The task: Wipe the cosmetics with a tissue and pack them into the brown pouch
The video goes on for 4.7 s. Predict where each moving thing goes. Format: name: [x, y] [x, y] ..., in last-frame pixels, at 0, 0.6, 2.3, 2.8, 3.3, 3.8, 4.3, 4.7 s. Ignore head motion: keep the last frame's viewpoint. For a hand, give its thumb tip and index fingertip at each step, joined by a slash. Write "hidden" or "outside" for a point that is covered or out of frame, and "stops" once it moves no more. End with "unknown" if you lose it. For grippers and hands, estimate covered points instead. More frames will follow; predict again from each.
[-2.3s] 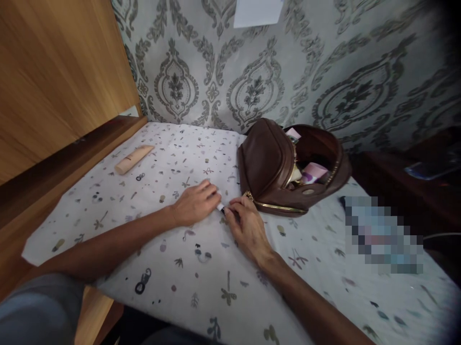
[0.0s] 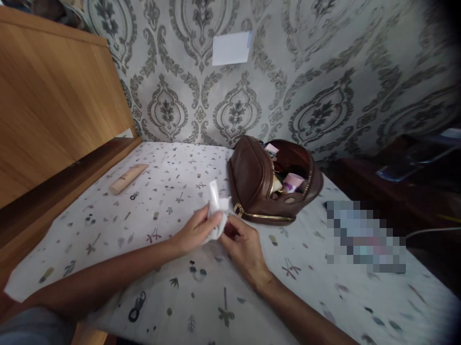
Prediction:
small white cosmetic tube with dark cap: [215, 198] [230, 213] hidden [276, 151] [279, 155] stops
white tissue: [216, 220] [215, 232] [224, 241] [223, 240] [216, 221] [127, 168] [169, 198] [156, 189]
large peach cosmetic tube: [128, 178] [128, 178] [128, 178] [128, 178] [128, 178] [125, 174] [151, 188] [160, 193]
left hand: [224, 208]/[225, 215] [225, 226]/[225, 225] [235, 241]/[215, 247] [235, 240]/[216, 248] [224, 217]/[212, 226] [136, 172]/[128, 173] [167, 198]/[167, 197] [165, 196]/[165, 187]
right hand: [216, 228]/[220, 235] [236, 207]/[230, 215] unknown

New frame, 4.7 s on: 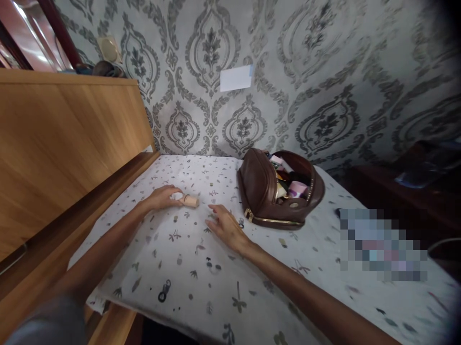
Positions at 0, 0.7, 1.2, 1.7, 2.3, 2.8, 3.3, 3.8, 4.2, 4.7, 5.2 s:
white tissue: [176, 196] [230, 238] [196, 212] [217, 231] [200, 212] [220, 227] [204, 221] [188, 213] [201, 217] [217, 235] [192, 219]
large peach cosmetic tube: [180, 199] [206, 222] [217, 225] [220, 232] [218, 223] [222, 228] [220, 231] [216, 231] [225, 228] [224, 236] [218, 233]
left hand: [184, 202]/[183, 195] [228, 230]/[228, 230] [197, 204]/[193, 211] [218, 223]/[212, 222] [199, 203]/[196, 210] [218, 220]/[216, 221] [205, 214]/[202, 217] [187, 205]/[182, 215] [204, 208]/[196, 214] [219, 232]/[214, 227] [194, 211]/[187, 218]
right hand: [208, 221]/[207, 207] [229, 243]/[229, 235] [229, 242]/[231, 237] [227, 242]/[230, 236] [230, 238]/[231, 237] [230, 238]/[230, 232] [231, 246]/[230, 241] [227, 247]/[225, 238] [235, 241]/[236, 238] [231, 248]/[234, 241] [229, 244]/[230, 241]

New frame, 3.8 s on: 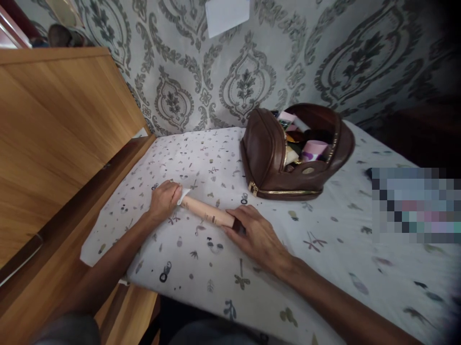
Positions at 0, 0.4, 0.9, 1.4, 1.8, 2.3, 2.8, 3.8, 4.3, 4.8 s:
white tissue: [183, 195] [197, 197] [215, 214] [189, 200] [232, 217] [176, 206] [197, 207] [189, 205] [190, 197] [190, 212]
large peach cosmetic tube: [207, 212] [214, 207] [217, 216] [208, 213] [206, 214] [206, 218] [215, 212] [225, 197] [230, 197] [221, 220]
left hand: [180, 187]/[177, 197] [198, 188]/[192, 195] [216, 211]/[211, 207] [189, 192]/[185, 200] [236, 220]/[224, 215] [178, 196]/[168, 209] [202, 201]/[192, 205] [203, 213]/[198, 212] [189, 178]/[194, 189] [222, 191]/[201, 200]
right hand: [227, 225]/[225, 216] [235, 218]/[236, 216] [232, 225]/[235, 218] [227, 223]/[231, 219] [229, 227]/[231, 222] [229, 229]/[227, 218] [236, 219]/[229, 210] [234, 196]/[233, 191] [222, 206]/[228, 211] [214, 235]/[224, 234]

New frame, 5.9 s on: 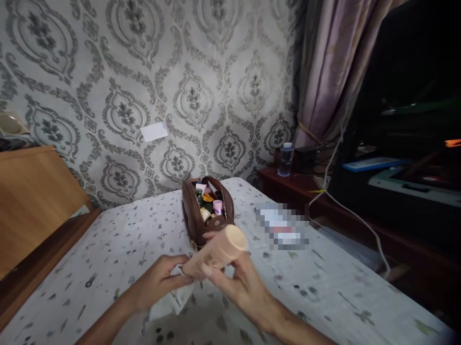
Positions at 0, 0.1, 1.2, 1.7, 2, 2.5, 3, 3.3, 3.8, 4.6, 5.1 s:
white tissue: [171, 300] [172, 289] [188, 191] [188, 192] [189, 193] [184, 193] [184, 193] [185, 194] [177, 199] [184, 196] [184, 195]
large peach cosmetic tube: [215, 253] [228, 250] hidden [208, 194] [208, 194] [201, 189] [203, 194] [203, 192] [205, 196] stops
left hand: [196, 276]/[196, 277] [198, 268]/[195, 275] [195, 183]/[194, 184] [194, 184]/[192, 187] [194, 184]/[195, 185] [192, 183]/[189, 188] [194, 183]/[189, 189] [192, 179]/[188, 186] [187, 184]/[190, 186] [199, 185]/[191, 190] [197, 185]/[194, 188]
right hand: [203, 263]/[202, 239] [221, 258]/[221, 230] unknown

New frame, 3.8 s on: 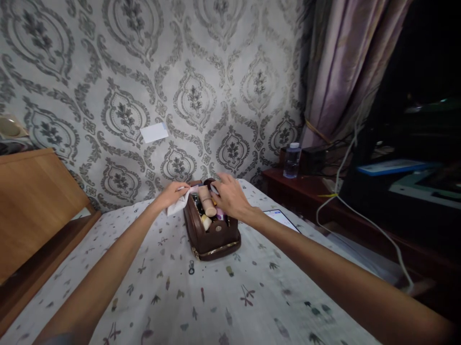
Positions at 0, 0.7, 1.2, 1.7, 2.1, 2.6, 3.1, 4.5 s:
white tissue: [178, 203] [184, 201] [185, 200] [185, 200] [186, 197] [186, 199] [187, 202] [185, 204]
left hand: [188, 188]/[191, 190] [200, 190]/[192, 195] [198, 189]/[195, 192] [195, 187]/[193, 190] stops
right hand: [212, 194]/[212, 189] [204, 207]/[205, 194] [204, 203]/[204, 197] [198, 190]/[202, 188] [203, 189]/[200, 187] [204, 190]/[199, 189] [198, 188]/[195, 189] [230, 199]/[224, 192]

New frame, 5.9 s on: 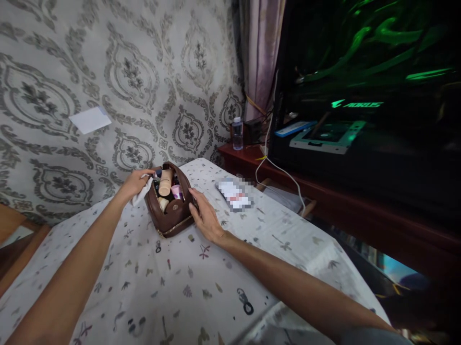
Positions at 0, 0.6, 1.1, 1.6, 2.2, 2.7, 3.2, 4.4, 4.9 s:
white tissue: [141, 193] [139, 181] [148, 179] [152, 179] [130, 192] [114, 243] hidden [108, 242] [108, 242]
left hand: [148, 176]/[153, 174] [155, 176]/[148, 179] [155, 173]/[152, 171] [163, 173]/[161, 171] [134, 168]/[136, 178] [130, 216]/[128, 214] [142, 187]/[140, 180] [143, 202]/[145, 195] [143, 203]/[145, 196]
right hand: [190, 204]/[186, 188] [190, 205]/[186, 189] [190, 204]/[187, 189] [189, 204]/[186, 189] [192, 197]/[189, 185] [174, 191]/[169, 185] [150, 172]/[153, 168] [147, 171]/[153, 170] [156, 178]/[160, 175]

